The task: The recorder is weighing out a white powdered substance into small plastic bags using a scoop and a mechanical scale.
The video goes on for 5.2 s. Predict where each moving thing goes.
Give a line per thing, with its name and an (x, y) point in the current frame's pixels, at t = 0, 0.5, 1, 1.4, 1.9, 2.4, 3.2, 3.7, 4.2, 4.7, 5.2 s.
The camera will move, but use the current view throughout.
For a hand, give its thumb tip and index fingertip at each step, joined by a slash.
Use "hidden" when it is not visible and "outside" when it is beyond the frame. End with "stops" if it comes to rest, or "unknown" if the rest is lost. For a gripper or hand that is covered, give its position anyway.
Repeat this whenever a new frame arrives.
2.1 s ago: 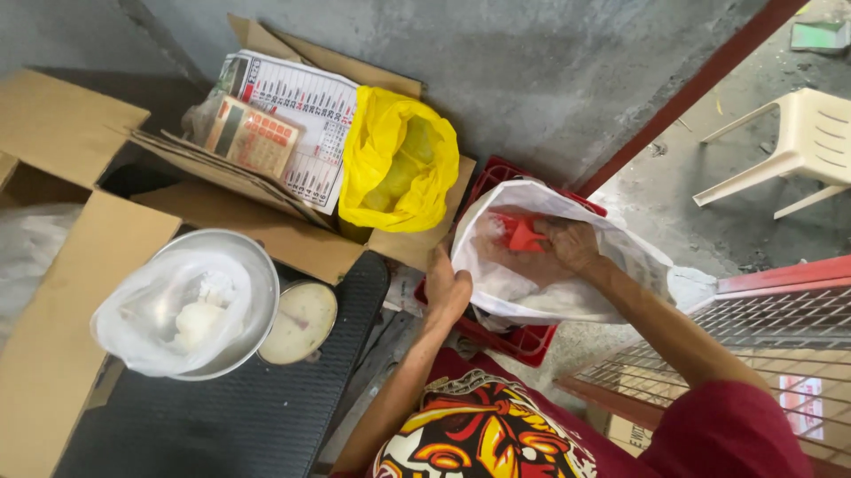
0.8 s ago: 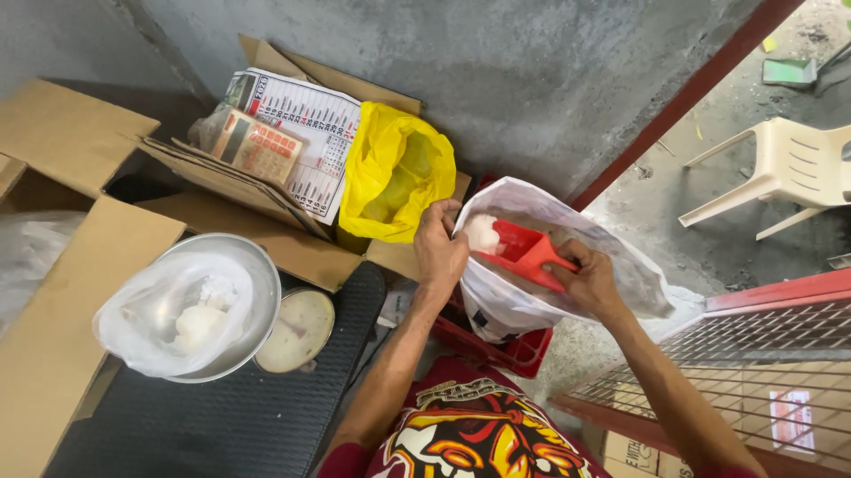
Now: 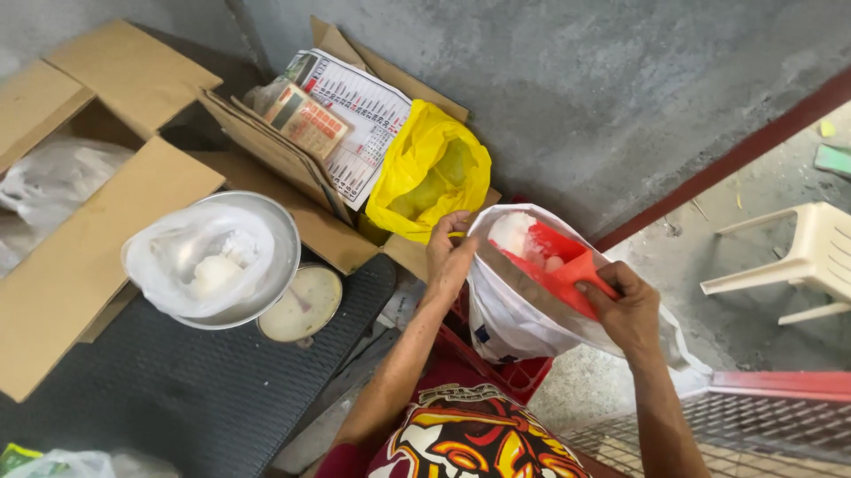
red plastic scoop: (560, 266) (525, 232) (331, 238) (239, 266) (183, 269) (155, 277) (158, 278) (168, 272) (185, 277) (135, 290) (185, 282)
large white sack of powder: (565, 295) (499, 327) stops
small clear plastic bag of powder: (199, 262) (199, 262) (157, 296) (186, 294) (161, 294) (178, 296) (164, 293) (122, 297) (122, 297) (149, 298) (161, 286)
left hand: (473, 239)/(466, 213) (449, 239)/(439, 217) (184, 291)/(146, 270) (148, 263)/(136, 250) (133, 257)/(136, 248) (139, 254)/(146, 249) (124, 248)/(120, 234) (194, 351)/(143, 338) (162, 338)/(150, 316) (124, 307)/(125, 305) (124, 315)/(89, 298)
right hand: (583, 285)/(595, 284) (559, 247)/(570, 245) (371, 242)/(377, 231) (275, 265)/(280, 251) (201, 277)/(192, 255) (144, 259)/(146, 253) (170, 264)/(146, 259) (179, 255)/(161, 247) (189, 259)/(178, 250) (161, 273)/(123, 266) (224, 280)/(208, 255)

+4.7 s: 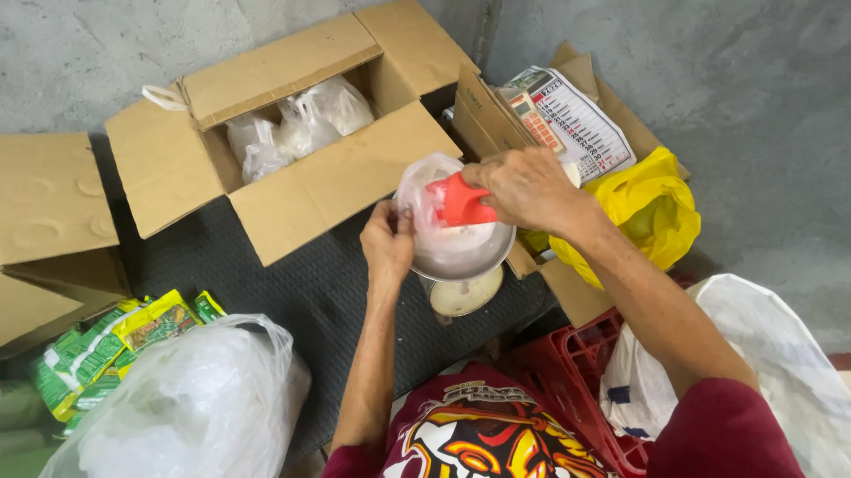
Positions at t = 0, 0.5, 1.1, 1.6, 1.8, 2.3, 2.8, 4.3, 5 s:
red plastic scoop: (465, 200) (492, 211) (516, 203) (546, 216) (577, 224) (773, 311) (808, 415) (680, 377) (732, 371)
large white sack of powder: (725, 365) (725, 365) (725, 365) (725, 365) (725, 365) (725, 365) (774, 374) (692, 323) (763, 377)
left hand: (409, 212)/(404, 210) (407, 218)/(385, 193) (408, 215)/(382, 188) (475, 211)/(476, 199) (533, 234)/(532, 221) (669, 287)/(678, 275) (707, 417)/(712, 411) (774, 274)/(783, 286) (657, 306)/(656, 248)
right hand: (493, 195)/(469, 178) (526, 222)/(524, 196) (549, 219)/(554, 199) (580, 244)/(594, 233) (609, 257)/(625, 249) (798, 361)/(825, 368) (822, 431)/(839, 436) (671, 385)/(677, 385) (755, 388)/(748, 384)

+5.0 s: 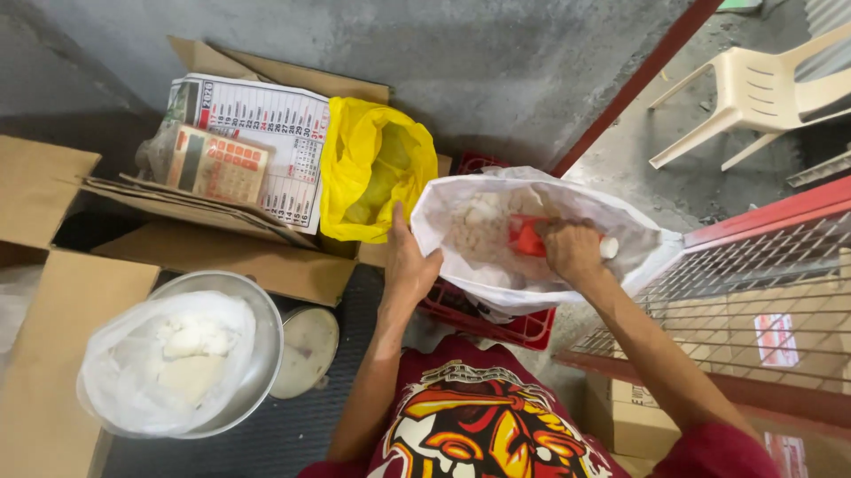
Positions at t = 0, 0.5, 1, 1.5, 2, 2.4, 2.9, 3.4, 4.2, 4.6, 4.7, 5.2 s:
red plastic scoop: (529, 235) (505, 239) (481, 233) (482, 222) (507, 233) (498, 234) (510, 215) (524, 204) (427, 228) (269, 290) (223, 315) (136, 363)
large white sack of powder: (539, 242) (544, 241) (544, 237) (549, 236) (547, 236) (549, 237) (546, 223) (545, 219) (504, 229) stops
small clear plastic bag of powder: (169, 362) (169, 362) (169, 362) (169, 362) (169, 362) (169, 362) (169, 362) (169, 362) (169, 362) (169, 362) (120, 379) (157, 357)
left hand: (437, 252)/(398, 207) (446, 253)/(449, 227) (451, 252)/(455, 227) (449, 239)/(443, 220) (432, 216)/(423, 187) (431, 211)/(421, 185) (440, 213)/(424, 187) (446, 217)/(426, 196) (383, 270)/(367, 248) (139, 422)/(70, 439) (87, 424)/outside (83, 389)/(87, 376)
right hand: (549, 237)/(545, 235) (520, 249)/(516, 228) (486, 241)/(492, 220) (498, 230)/(503, 219) (532, 248)/(540, 247) (525, 245)/(535, 242) (544, 230)/(559, 229) (558, 221)/(573, 219) (471, 239)/(480, 230) (319, 280)/(323, 266) (266, 305)/(268, 293) (179, 338)/(147, 332)

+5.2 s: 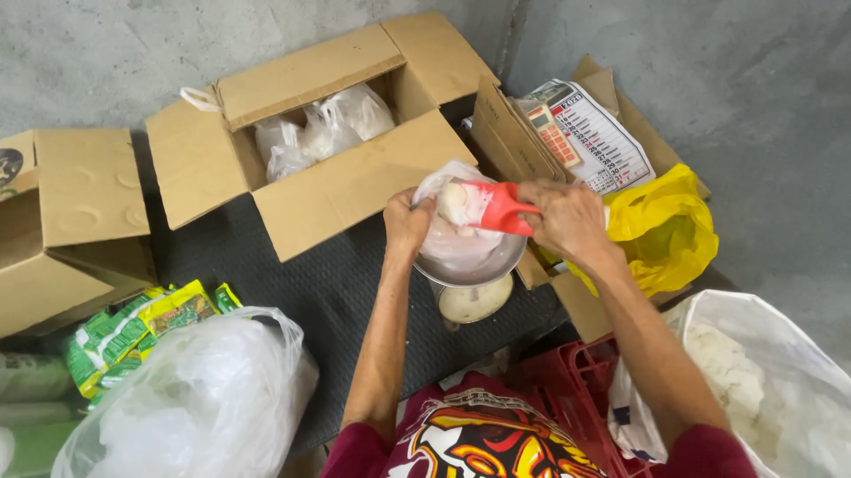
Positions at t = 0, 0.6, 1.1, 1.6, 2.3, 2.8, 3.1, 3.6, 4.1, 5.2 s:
red plastic scoop: (493, 207) (468, 207) (471, 213) (481, 209) (475, 198) (470, 194) (477, 189) (483, 189) (454, 202) (495, 205)
small clear plastic bag of powder: (455, 216) (455, 219) (451, 221) (451, 220) (470, 232) (475, 230) (473, 227) (454, 217) (440, 224) (450, 216)
left hand: (431, 195)/(431, 191) (424, 194)/(431, 199) (418, 195)/(423, 199) (428, 217)/(410, 198) (445, 226)/(455, 216) (445, 233)/(467, 219) (448, 233)/(459, 224) (419, 221)/(420, 205) (404, 230)/(408, 212) (418, 205)/(430, 193)
right hand: (526, 216)/(519, 197) (475, 190)/(475, 190) (499, 198)/(483, 196) (501, 192)/(488, 187) (490, 182)/(473, 178) (493, 172)/(469, 174) (499, 163)/(473, 165) (504, 165)/(484, 168) (479, 176)/(450, 181) (515, 183)/(492, 184)

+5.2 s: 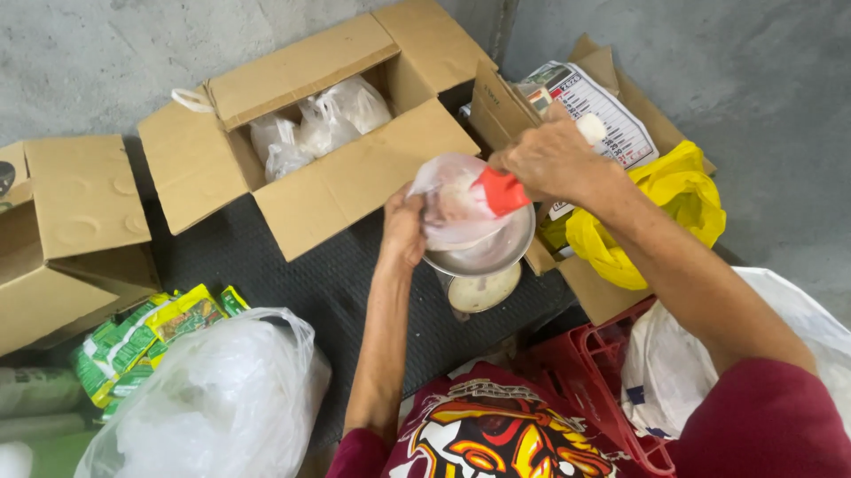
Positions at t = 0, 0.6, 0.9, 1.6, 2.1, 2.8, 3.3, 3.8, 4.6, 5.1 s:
red plastic scoop: (503, 190) (499, 185) (498, 182) (495, 177) (498, 171) (496, 177) (503, 181) (511, 182) (530, 185) (626, 207)
small clear plastic bag of powder: (455, 204) (466, 217) (471, 217) (474, 220) (477, 221) (469, 216) (451, 208) (452, 209) (444, 200) (444, 200)
left hand: (423, 194)/(435, 181) (443, 213)/(445, 207) (438, 213)/(456, 196) (440, 221)/(455, 206) (448, 233)/(461, 220) (437, 213)/(453, 197) (423, 205)/(425, 182) (424, 202)/(430, 207) (417, 197)/(386, 177) (540, 214)/(540, 205)
right hand: (522, 166)/(498, 168) (524, 176)/(511, 162) (514, 171)/(504, 157) (517, 165)/(500, 152) (523, 163)/(501, 145) (523, 167)/(504, 152) (531, 167)/(506, 150) (548, 175)/(535, 159) (575, 188)/(574, 169) (674, 230)/(688, 216)

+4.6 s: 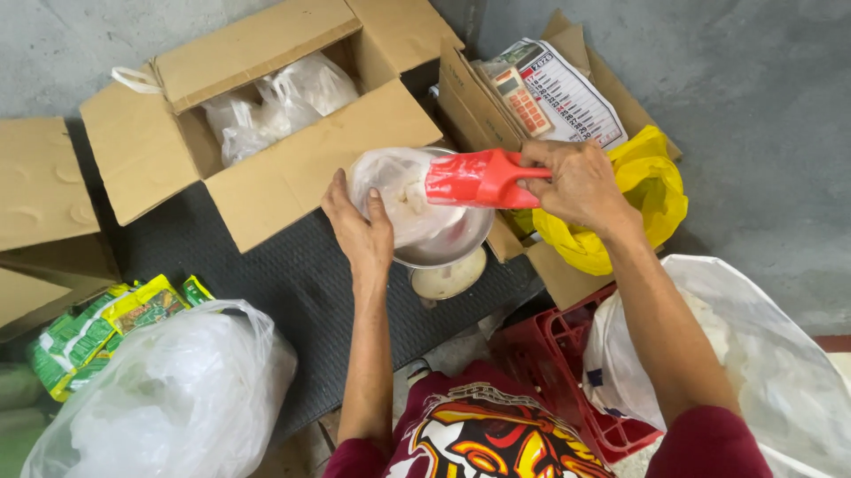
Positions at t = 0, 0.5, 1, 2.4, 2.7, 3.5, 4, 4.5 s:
red plastic scoop: (484, 181) (577, 204) (784, 371) (687, 326) (666, 308) (704, 333) (718, 334) (732, 335)
large white sack of powder: (718, 358) (718, 358) (718, 358) (796, 369) (795, 368) (789, 354) (774, 358) (783, 356)
left hand: (372, 192)/(338, 171) (496, 210)/(496, 200) (654, 278)/(638, 230) (651, 294)/(645, 275) (651, 296)/(650, 283) (663, 262)/(661, 253) (653, 251)/(656, 242) (661, 250)/(663, 238)
right hand: (528, 185)/(527, 165) (623, 228)/(636, 215) (835, 412)/outside (687, 340)/(707, 328) (670, 322)/(685, 314) (713, 371)/(730, 374) (730, 373)/(742, 372) (752, 376)/(764, 375)

